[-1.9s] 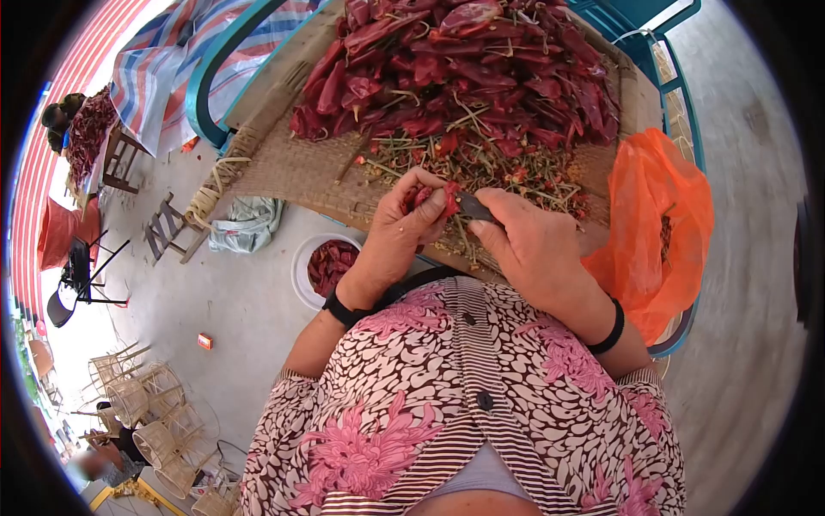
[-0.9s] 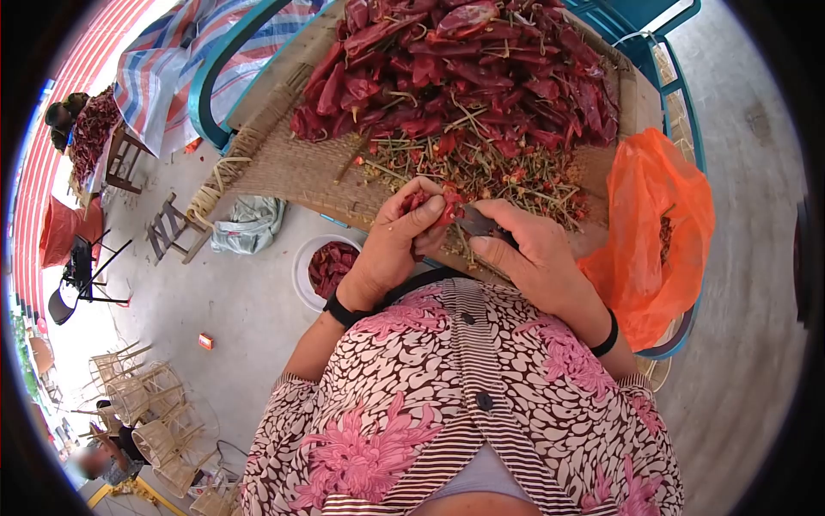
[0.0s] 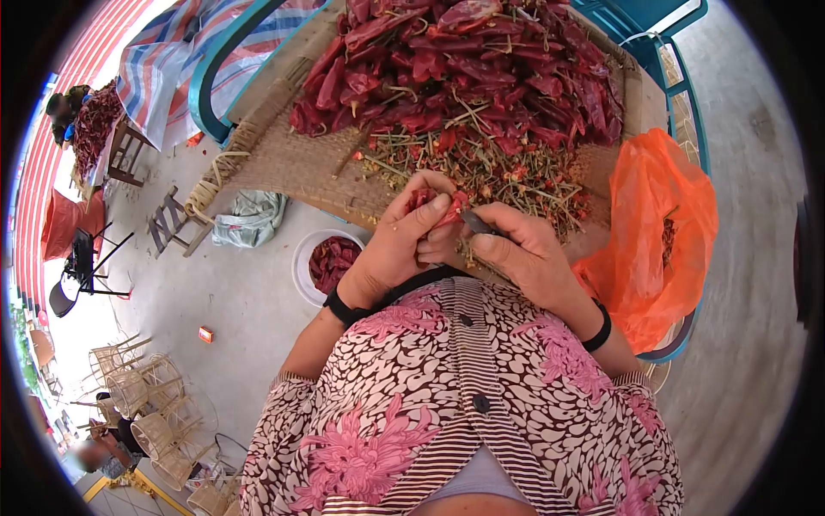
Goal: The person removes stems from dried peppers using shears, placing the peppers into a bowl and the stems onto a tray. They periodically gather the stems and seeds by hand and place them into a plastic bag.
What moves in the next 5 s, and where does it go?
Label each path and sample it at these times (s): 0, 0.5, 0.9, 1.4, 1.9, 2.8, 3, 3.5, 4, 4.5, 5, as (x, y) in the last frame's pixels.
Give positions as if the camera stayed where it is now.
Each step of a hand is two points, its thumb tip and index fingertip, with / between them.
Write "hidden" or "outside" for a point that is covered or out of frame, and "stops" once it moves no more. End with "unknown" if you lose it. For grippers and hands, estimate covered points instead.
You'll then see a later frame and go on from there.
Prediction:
small shears with blue handle: (482, 226) (486, 229) (504, 213) (482, 222) (512, 245) (563, 152) (556, 133) (543, 193) (597, 145) (565, 207) (549, 219)
handful of dried red peppers: (436, 205) (448, 224) (436, 215) (447, 229) (459, 238) (441, 223) (427, 218) (443, 201) (462, 187) (468, 165) (486, 158)
left hand: (437, 195)/(454, 189) (447, 227)/(458, 198) (450, 214)/(452, 215) (454, 228)/(459, 214) (469, 238)/(474, 223) (466, 221)/(452, 199) (461, 214)/(451, 198) (477, 190)/(478, 161) (492, 187)/(487, 176) (494, 166)/(483, 151) (514, 162)/(513, 146)
right hand: (476, 241)/(466, 228) (489, 237)/(474, 239) (496, 228)/(493, 208) (481, 237)/(489, 221) (511, 225)/(494, 251) (561, 162)/(568, 150) (555, 142)/(558, 130) (532, 161)/(528, 166) (588, 130)/(597, 120) (568, 172)/(558, 170) (538, 202)/(526, 191)

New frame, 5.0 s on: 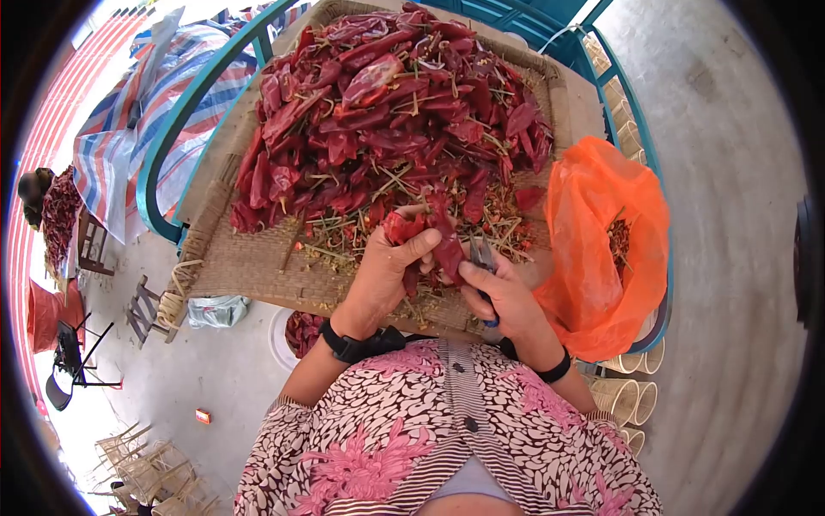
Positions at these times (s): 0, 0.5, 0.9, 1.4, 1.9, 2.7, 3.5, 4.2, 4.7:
small shears with blue handle: (485, 273) (476, 256) (481, 250) (483, 252) (473, 253) (486, 250) (640, 247) (487, 233) (449, 251)
handful of dried red peppers: (410, 233) (408, 257) (412, 266) (413, 266) (407, 264) (399, 263) (374, 254) (408, 242) (384, 256)
left hand: (436, 233)/(435, 213) (438, 260)/(432, 240) (439, 273)/(434, 258) (437, 270)/(433, 260) (432, 269)/(426, 253) (419, 257)/(423, 247) (399, 244)/(389, 229) (436, 244)/(430, 222) (409, 252)/(406, 232)
right hand: (470, 262)/(458, 251) (439, 254)/(442, 236) (453, 242)/(451, 243) (452, 248)/(454, 247) (454, 236)/(450, 239) (457, 236)/(457, 238) (617, 235)/(620, 222) (454, 240)/(455, 224) (439, 263)/(454, 246)

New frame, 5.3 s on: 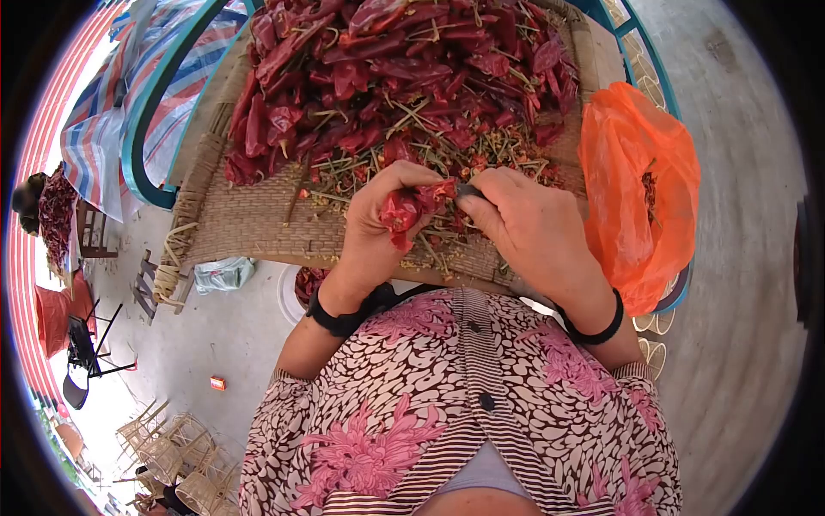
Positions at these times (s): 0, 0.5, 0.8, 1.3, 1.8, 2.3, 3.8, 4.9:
small shears with blue handle: (469, 192) (462, 204) (466, 208) (527, 215) (501, 201) (512, 205) (470, 226) (532, 213)
handful of dried red peppers: (411, 208) (409, 206) (411, 214) (415, 215) (417, 218) (406, 220) (404, 219) (391, 207)
left hand: (437, 201)/(437, 181) (440, 203)/(432, 192) (442, 218)/(435, 204) (440, 222)/(439, 207) (443, 228)/(440, 207) (432, 229)/(438, 204) (434, 227)/(430, 203) (432, 213)/(412, 198)
right hand: (466, 205)/(487, 197) (463, 219)/(466, 224) (464, 214)/(467, 218) (528, 179)/(500, 187) (465, 210)/(464, 207) (488, 191)/(478, 193) (460, 242)/(465, 207) (518, 171)/(510, 169)

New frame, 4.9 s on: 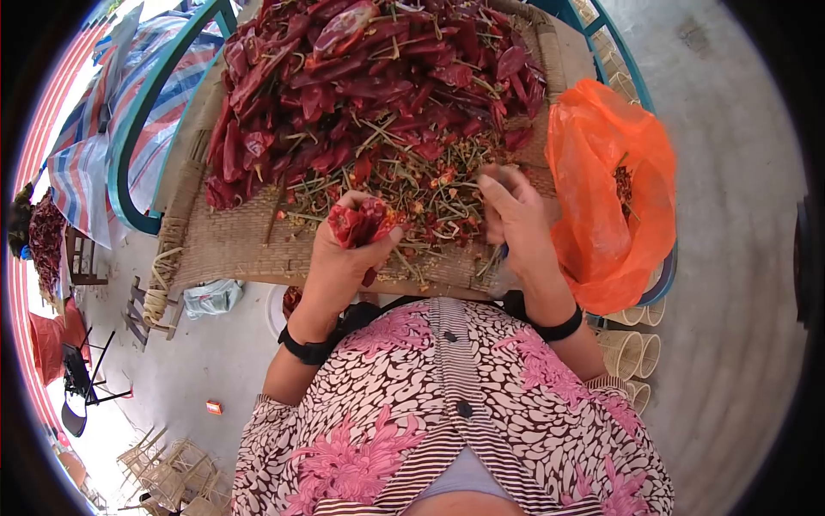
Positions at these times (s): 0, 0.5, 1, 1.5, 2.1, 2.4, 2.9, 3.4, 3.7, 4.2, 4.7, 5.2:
small shears with blue handle: (503, 219) (512, 174) (517, 141) (460, 202) (454, 232) (448, 252) (457, 239) (507, 177) (488, 128) (526, 135) (454, 208) (456, 204)
handful of dried red peppers: (361, 224) (356, 227) (354, 218) (392, 216) (378, 218) (383, 215) (386, 227) (380, 228) (375, 225) (365, 226) (373, 216) (377, 227)
left hand: (401, 227)/(381, 214) (391, 228)/(385, 219) (386, 219)/(377, 201) (425, 220)/(409, 191) (410, 224)/(401, 206) (412, 228)/(409, 212) (407, 252)/(408, 216) (424, 251)/(401, 213) (408, 241)/(398, 232) (401, 235)/(383, 211) (416, 217)/(394, 193) (415, 229)/(395, 209)
right hand: (486, 180)/(479, 178) (514, 147)/(510, 130) (509, 148)/(510, 128) (437, 207)/(438, 198) (430, 228)/(418, 212) (430, 229)/(425, 217) (443, 212)/(441, 213) (485, 173)/(497, 168) (494, 138)/(494, 117) (494, 128)/(500, 117) (423, 196)/(425, 183) (406, 214)/(399, 195)

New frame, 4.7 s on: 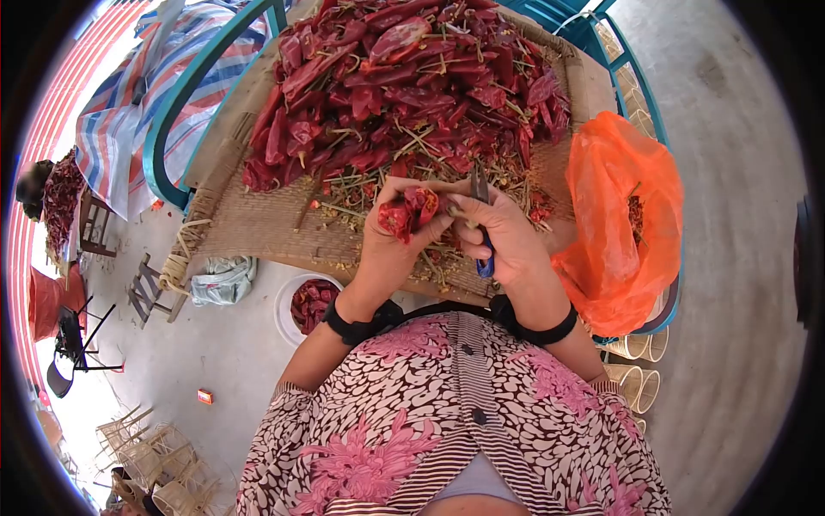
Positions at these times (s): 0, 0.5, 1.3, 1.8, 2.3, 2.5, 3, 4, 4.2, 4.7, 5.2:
small shears with blue handle: (482, 213) (487, 206) (467, 234) (536, 199) (521, 205) (537, 197) (496, 151) (514, 221) (539, 190) (519, 157) (534, 214)
handful of dried red peppers: (406, 213) (409, 224) (388, 243) (258, 300) (304, 311) (322, 300) hidden hidden hidden hidden hidden
dried red pepper: hidden hidden hidden hidden hidden hidden hidden hidden hidden (521, 136) (484, 173)
left hand: (447, 216)/(431, 192) (446, 227)/(430, 206) (427, 262)/(427, 243) (290, 307)/(283, 285) (313, 315)/(292, 301) (309, 304)/(292, 291) (360, 284)/(366, 274) (470, 225)/(481, 198) (452, 209)/(455, 193) (432, 196)/(428, 193) (460, 192)/(454, 175)
right hand: (456, 198)/(457, 188) (442, 209)/(436, 193) (458, 191)/(453, 207) (518, 199)/(528, 178) (501, 202)/(504, 193) (517, 196)/(521, 194) (497, 150)/(500, 140) (494, 218)/(493, 210) (532, 191)/(535, 180) (516, 165)/(522, 160) (515, 222)/(503, 202)

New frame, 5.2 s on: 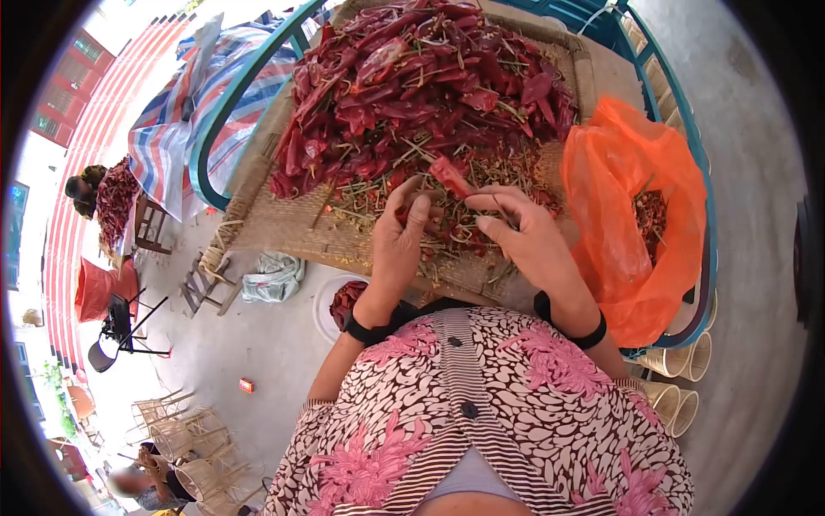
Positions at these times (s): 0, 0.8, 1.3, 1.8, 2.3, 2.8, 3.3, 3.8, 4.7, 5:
small shears with blue handle: (505, 214) (470, 207) (420, 229) (456, 225) (590, 202) (711, 245) (700, 258) (491, 247) (469, 251) (539, 204)
dried red pepper: (450, 177) (424, 212) (413, 220) (448, 243) (405, 223) (362, 223) (413, 234) (435, 256) (415, 241) (388, 227)
left hand: (425, 197)/(429, 181) (434, 220)/(429, 198) (415, 210)/(424, 207) (437, 236)/(445, 231) (431, 238)/(427, 216) (389, 217)/(382, 218) (433, 237)/(432, 224) (433, 260)/(443, 246) (439, 251)/(442, 234) (413, 236)/(414, 219)
right hand: (482, 223)/(474, 204) (435, 208)/(438, 200) (432, 213)/(424, 202) (436, 193)/(432, 203) (551, 178)/(561, 167) (693, 198)/(703, 199) (687, 224)/(691, 219) (486, 250)/(497, 242) (452, 244)/(449, 255) (541, 217)/(549, 199)

